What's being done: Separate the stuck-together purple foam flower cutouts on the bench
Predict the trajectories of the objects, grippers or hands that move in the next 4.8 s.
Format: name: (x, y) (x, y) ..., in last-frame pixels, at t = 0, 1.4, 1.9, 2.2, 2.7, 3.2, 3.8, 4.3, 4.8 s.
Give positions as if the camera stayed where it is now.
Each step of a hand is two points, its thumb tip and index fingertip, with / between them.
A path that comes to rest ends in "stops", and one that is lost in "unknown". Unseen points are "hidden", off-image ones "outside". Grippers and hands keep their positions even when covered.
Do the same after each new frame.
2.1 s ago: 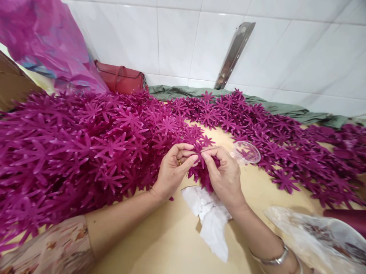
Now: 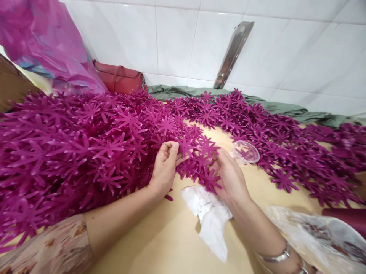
purple foam flower stack: hidden hidden (195, 149) (196, 149) (195, 150) (201, 153) (210, 149) (198, 152) (196, 154)
left hand: (180, 142)/(176, 147) (183, 149)/(175, 129) (193, 152)/(192, 146) (197, 154)/(187, 144) (198, 157)/(190, 150) (197, 154)/(192, 156) (188, 147)/(183, 146) (200, 156)/(194, 154) (198, 155)/(193, 161)
right hand: (217, 144)/(212, 148) (213, 150)/(207, 146) (201, 156)/(200, 147) (200, 156)/(200, 151) (202, 155)/(201, 151) (204, 153)/(205, 155) (212, 149)/(209, 144) (203, 156)/(199, 153) (199, 156)/(198, 160)

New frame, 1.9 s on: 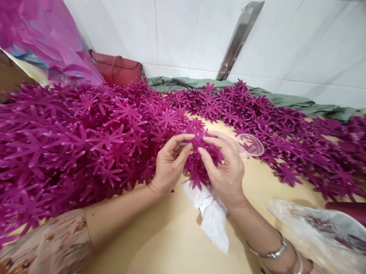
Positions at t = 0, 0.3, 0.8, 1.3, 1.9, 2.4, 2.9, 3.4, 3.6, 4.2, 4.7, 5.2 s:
purple foam flower stack: (197, 142) (198, 142) (197, 143) (203, 146) (212, 142) (200, 145) (198, 146) (198, 143) (196, 145) (198, 145) (198, 148) (203, 147)
left hand: (195, 145)/(193, 138) (199, 147)/(189, 137) (200, 149)/(192, 143) (199, 146)/(194, 149) (190, 140)/(184, 139) (202, 148)/(196, 147) (200, 147)/(195, 154) (198, 146)/(194, 144) (196, 144)/(193, 149) (202, 148)/(196, 149) (198, 147)/(195, 151) (198, 147)/(194, 150)
right hand: (204, 149)/(202, 140) (202, 149)/(202, 144) (204, 148)/(203, 144) (206, 145)/(207, 148) (215, 142)/(211, 137) (205, 148)/(201, 146) (201, 149)/(200, 153) (201, 150)/(201, 149) (199, 151)/(198, 147) (200, 151)/(199, 147) (199, 151)/(199, 152) (202, 149)/(207, 147)

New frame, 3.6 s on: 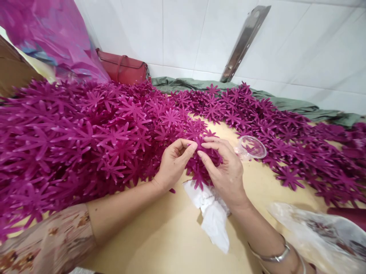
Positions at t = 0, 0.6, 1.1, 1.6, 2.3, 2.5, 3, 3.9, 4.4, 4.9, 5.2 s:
purple foam flower stack: (199, 145) (201, 145) (201, 148) (206, 147) (213, 146) (223, 143) (203, 146) (235, 137) (208, 125) (228, 130) (218, 136)
left hand: (200, 144)/(196, 148) (205, 148)/(199, 149) (201, 147)/(197, 151) (201, 147)/(197, 149) (199, 146)/(197, 146) (185, 139)/(183, 138) (200, 148)/(193, 138) (227, 181)/(228, 184) (181, 131)/(187, 133) (218, 174)/(215, 172) (202, 139)/(206, 139)
right hand: (202, 151)/(201, 147) (202, 151)/(201, 147) (202, 151)/(202, 152) (205, 149)/(209, 147) (216, 143)/(215, 161) (221, 142)/(216, 155) (203, 150)/(207, 137) (238, 138)/(243, 139) (211, 117)/(215, 127) (228, 122)/(231, 134) (221, 132)/(218, 142)

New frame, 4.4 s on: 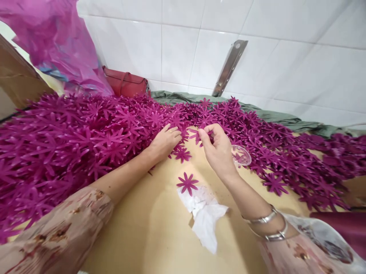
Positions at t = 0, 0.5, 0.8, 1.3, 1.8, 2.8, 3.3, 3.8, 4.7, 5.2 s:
purple foam flower stack: (198, 135) (214, 140) (207, 145) (204, 152) (205, 151) (206, 153) (204, 155) (206, 154) hidden hidden
left hand: (177, 140)/(182, 141) (209, 179)/(207, 178) (196, 147)/(199, 147) (202, 148)/(199, 151) (198, 147)/(197, 146) (202, 149)/(201, 147) (202, 152)/(199, 151) (191, 140)/(188, 138) (190, 140)/(186, 131) (196, 144)/(193, 137)
right hand: (201, 129)/(204, 137) (214, 133)/(217, 144) (209, 141)/(208, 150) (203, 148)/(204, 157) (208, 146)/(211, 160) (205, 149)/(206, 152) (212, 148)/(209, 155) (211, 147)/(209, 152) (191, 158)/(191, 166) (201, 151)/(203, 148)

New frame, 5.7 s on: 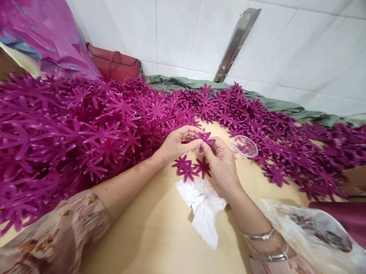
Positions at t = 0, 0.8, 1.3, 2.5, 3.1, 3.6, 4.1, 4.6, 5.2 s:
purple foam flower stack: (205, 141) (201, 138) (201, 138) (214, 155) (203, 139) (205, 140) (203, 138) (205, 139) hidden
left hand: (203, 143)/(202, 134) (206, 141)/(203, 143) (202, 139)/(197, 136) (192, 132)/(200, 138) (199, 132)/(201, 127) (203, 141)/(203, 132) (202, 140)/(200, 132) (204, 143)/(204, 137) (189, 130)/(190, 124)
right hand: (202, 142)/(201, 146) (202, 141)/(201, 157) (203, 143)/(207, 135) (223, 135)/(215, 154) (207, 146)/(207, 144) (211, 139)/(208, 151) (204, 142)/(203, 145) (207, 140)/(208, 151) (202, 144)/(203, 148)

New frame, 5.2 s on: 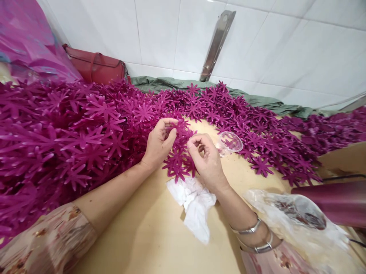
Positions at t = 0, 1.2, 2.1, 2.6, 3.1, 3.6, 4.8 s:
purple foam flower cutout: (262, 166) (262, 166) (262, 166) (262, 166) (262, 166) (242, 170) (185, 133)
left hand: (177, 130)/(177, 124) (186, 146)/(190, 138) (178, 140)/(177, 137) (174, 137)/(173, 132) (199, 160)/(209, 159) (199, 162)/(205, 160) (177, 131)/(182, 121)
right hand: (189, 143)/(190, 147) (205, 137)/(197, 133) (182, 123)/(181, 123) (177, 124)/(171, 120) (268, 148)/(268, 146) (240, 176)/(240, 164) (200, 147)/(187, 136)

